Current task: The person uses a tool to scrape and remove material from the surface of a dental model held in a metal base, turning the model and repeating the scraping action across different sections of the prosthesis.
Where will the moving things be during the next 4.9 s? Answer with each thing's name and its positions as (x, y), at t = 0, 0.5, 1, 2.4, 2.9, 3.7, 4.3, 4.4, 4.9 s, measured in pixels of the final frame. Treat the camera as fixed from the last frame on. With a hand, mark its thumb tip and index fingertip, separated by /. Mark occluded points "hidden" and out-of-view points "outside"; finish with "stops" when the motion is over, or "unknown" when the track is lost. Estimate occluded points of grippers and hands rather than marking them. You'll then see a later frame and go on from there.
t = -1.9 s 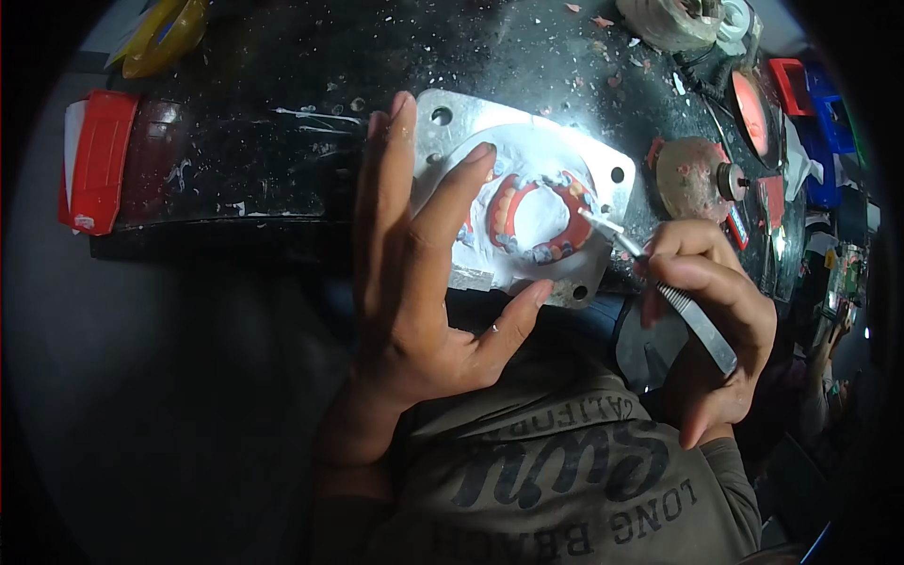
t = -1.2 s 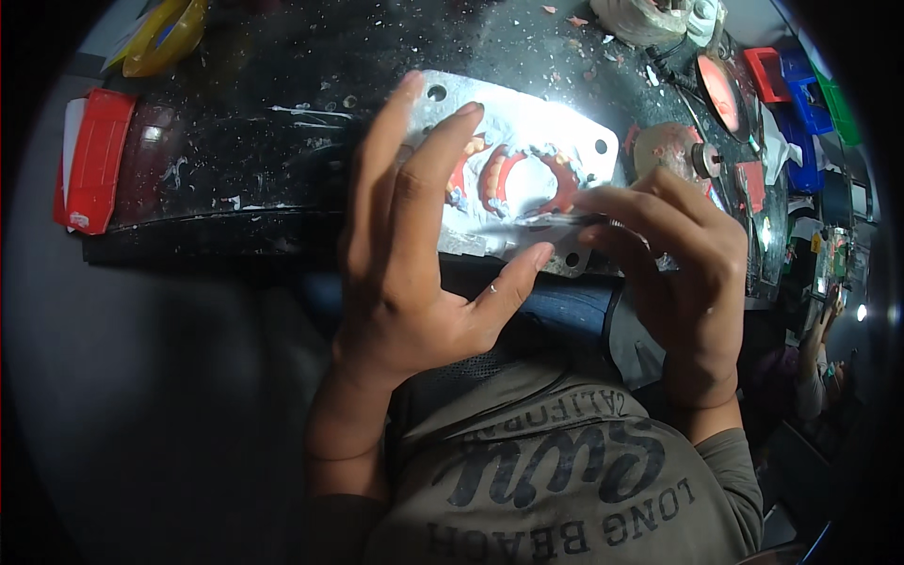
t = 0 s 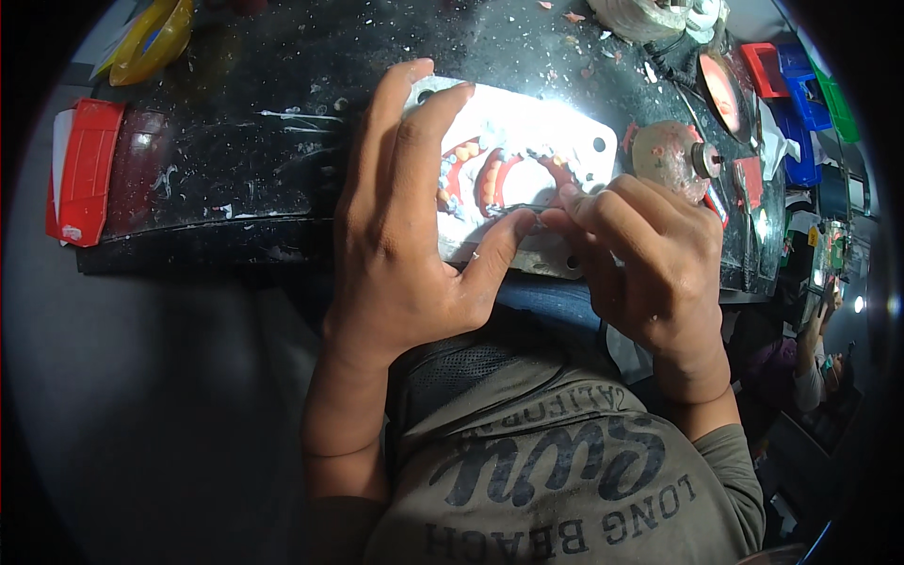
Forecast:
left hand: (497, 200)/(471, 89) (513, 203)/(472, 90) (512, 203)/(475, 97) (512, 206)/(478, 105) (521, 212)/(476, 109) stops
right hand: (555, 221)/(577, 210) (562, 219)/(605, 235) (564, 217)/(606, 230) (565, 233)/(580, 213) (556, 232)/(578, 225) (568, 235)/(582, 216) (569, 235)/(579, 217) (571, 236)/(581, 217) (574, 229)/(583, 207)

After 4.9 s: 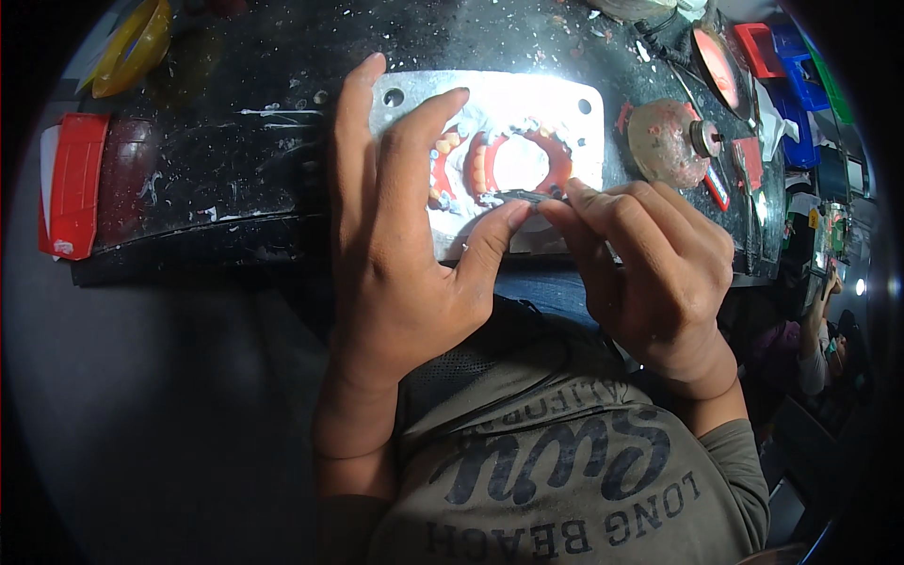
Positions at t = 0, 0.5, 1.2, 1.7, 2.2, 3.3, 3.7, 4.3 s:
steel scalpel: (548, 196) (555, 204) (585, 204) (590, 205) (580, 182) (550, 165) (545, 168) (530, 146)
left hand: (508, 196)/(467, 95) (482, 222)/(452, 123) (515, 286)/(488, 197) (471, 240)/(446, 88) (476, 277)/(428, 163) (510, 256)/(449, 54) (511, 257)/(468, 57) (497, 263)/(464, 47)
right hand: (570, 215)/(579, 191) (572, 220)/(585, 202) (600, 213)/(625, 216) (598, 214)/(618, 210) (584, 191)/(612, 199) (561, 177)/(599, 185) (550, 181)/(586, 194) (550, 160)/(580, 171)

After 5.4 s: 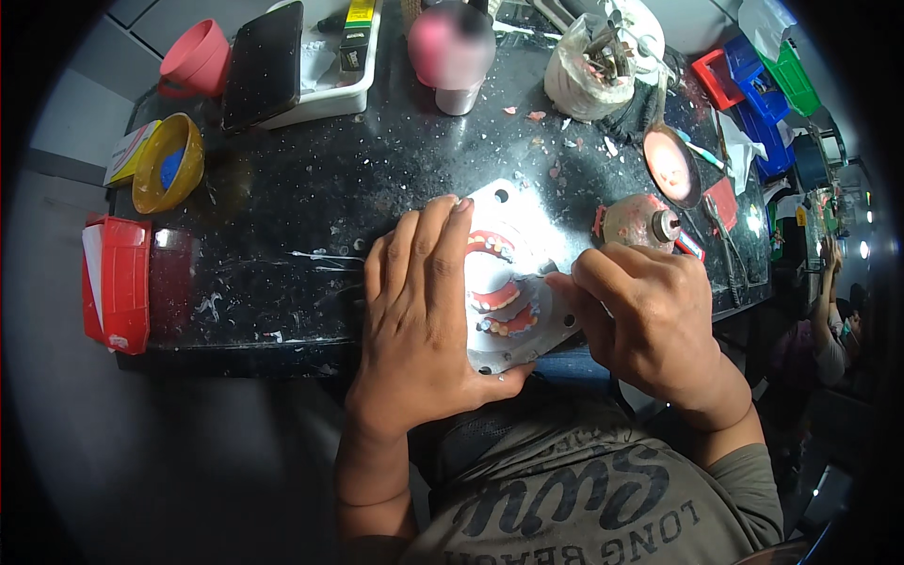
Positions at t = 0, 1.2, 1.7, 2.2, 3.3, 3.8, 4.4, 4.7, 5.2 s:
steel scalpel: (544, 275) (534, 267) (529, 268) (538, 286) (540, 266) (557, 287) (546, 298) (542, 288) (549, 287)
left hand: (505, 354)/(465, 195) (504, 355)/(460, 198) (503, 355)/(462, 198) (508, 352)/(457, 199) (514, 342)/(441, 196) (512, 342)/(443, 198) (510, 347)/(451, 198) stops
right hand: (560, 284)/(586, 285) (546, 277)/(573, 275) (547, 270)/(576, 267) (548, 294)/(582, 301) (547, 273)/(578, 282) (554, 292)/(593, 304) (555, 304)/(588, 306) (547, 292)/(580, 297) (551, 292)/(589, 299)

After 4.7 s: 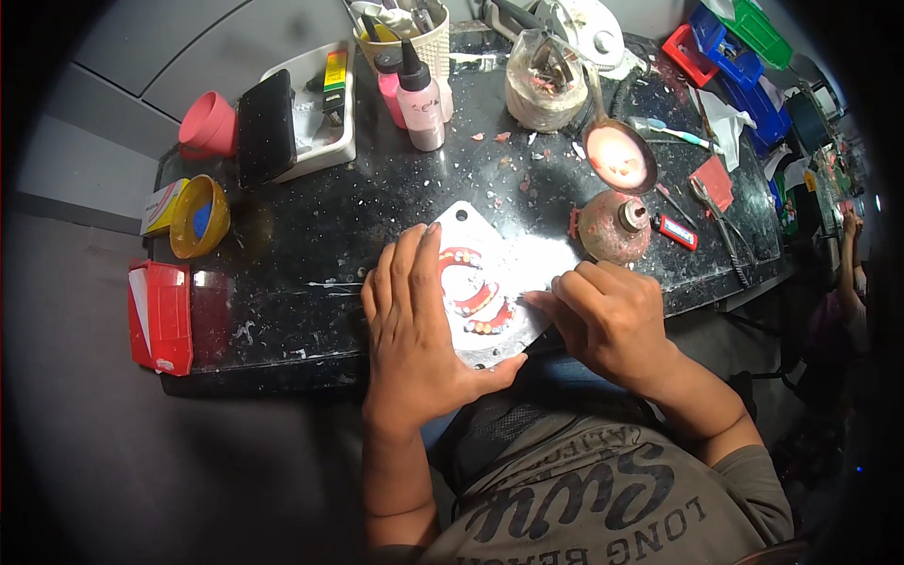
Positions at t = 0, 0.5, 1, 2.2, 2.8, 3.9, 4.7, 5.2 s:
steel scalpel: (528, 294) (532, 292) (578, 311) (473, 313) (463, 309) (453, 307) (469, 310) (467, 305)
left hand: (506, 349)/(435, 222) (504, 353)/(434, 221) (427, 350)/(399, 257) (517, 332)/(385, 249) (512, 328)/(389, 249) (521, 326)/(393, 247) stops
right hand: (534, 297)/(566, 298) (535, 296)/(572, 298) (534, 331)/(598, 304) (492, 311)/(509, 300) (495, 319)/(494, 306) (494, 336)/(476, 296) (507, 325)/(500, 309) (506, 329)/(502, 311)

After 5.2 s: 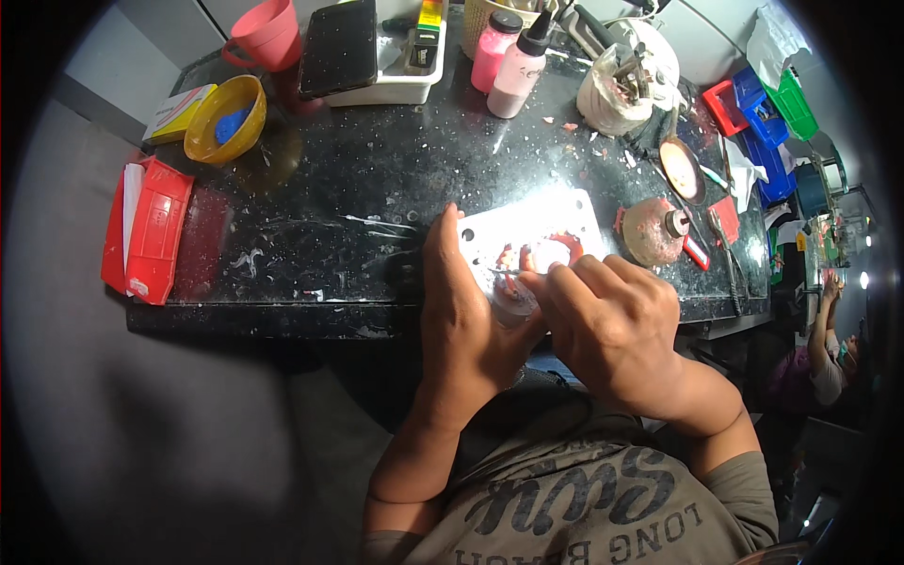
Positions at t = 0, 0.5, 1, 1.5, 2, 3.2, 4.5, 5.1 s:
metal dental flask with denture model: (528, 256) (527, 252) (534, 253) (538, 250) (540, 256) (548, 260) (526, 259) (525, 257)
steel scalpel: (516, 273) (507, 268) (539, 285) (546, 267) (581, 263) (615, 351) (563, 274) (565, 271)
left hand: (568, 305)/(447, 202) (561, 287)/(444, 202) (563, 314)/(447, 245) (566, 299)/(472, 222) (539, 306)/(479, 216) (606, 337)/(530, 231) (527, 307)/(508, 206) (531, 305)/(507, 209)
right hand: (549, 303)/(553, 284) (536, 314)/(526, 256) (573, 307)/(560, 273) (561, 269)/(595, 271) (583, 266)/(618, 272) (602, 358)/(617, 326) (571, 280)/(599, 289) (575, 283)/(598, 286)

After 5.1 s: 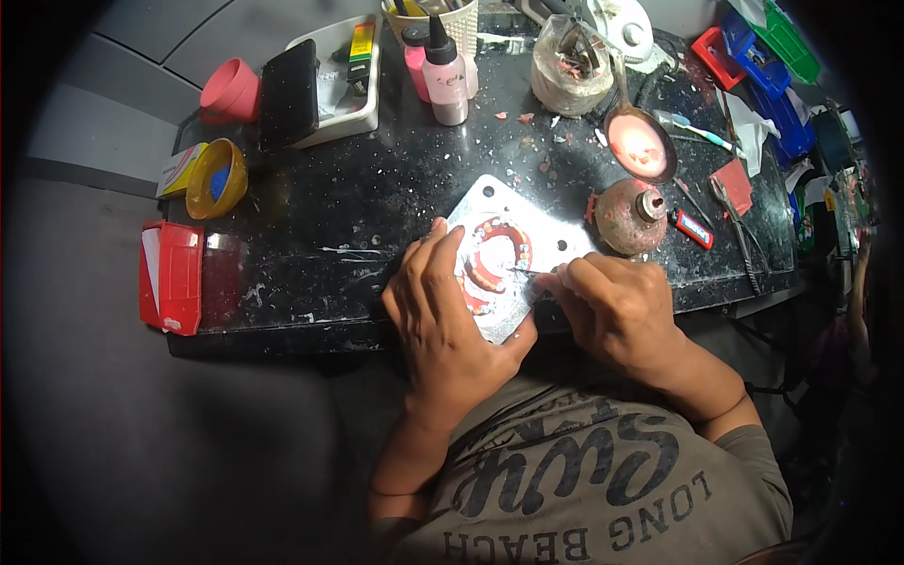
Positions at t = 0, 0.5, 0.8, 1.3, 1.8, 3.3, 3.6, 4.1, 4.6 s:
steel scalpel: (534, 273) (541, 263) (540, 272) (540, 263) (543, 261) (553, 336) (550, 337) (550, 335) (554, 326)
left hand: (512, 306)/(457, 221) (513, 308)/(464, 225) (517, 307)/(464, 222) (519, 307)/(466, 225) (520, 307)/(471, 227) (546, 330)/(430, 222) (547, 333)/(429, 223) (544, 333)/(427, 223) (536, 327)/(426, 224)
right hand: (546, 283)/(571, 285) (556, 274)/(575, 274) (559, 285)/(571, 280) (555, 274)/(576, 276) (554, 273)/(579, 277) (507, 311)/(482, 265) (507, 312)/(480, 271) (521, 312)/(485, 264) (530, 309)/(497, 261)

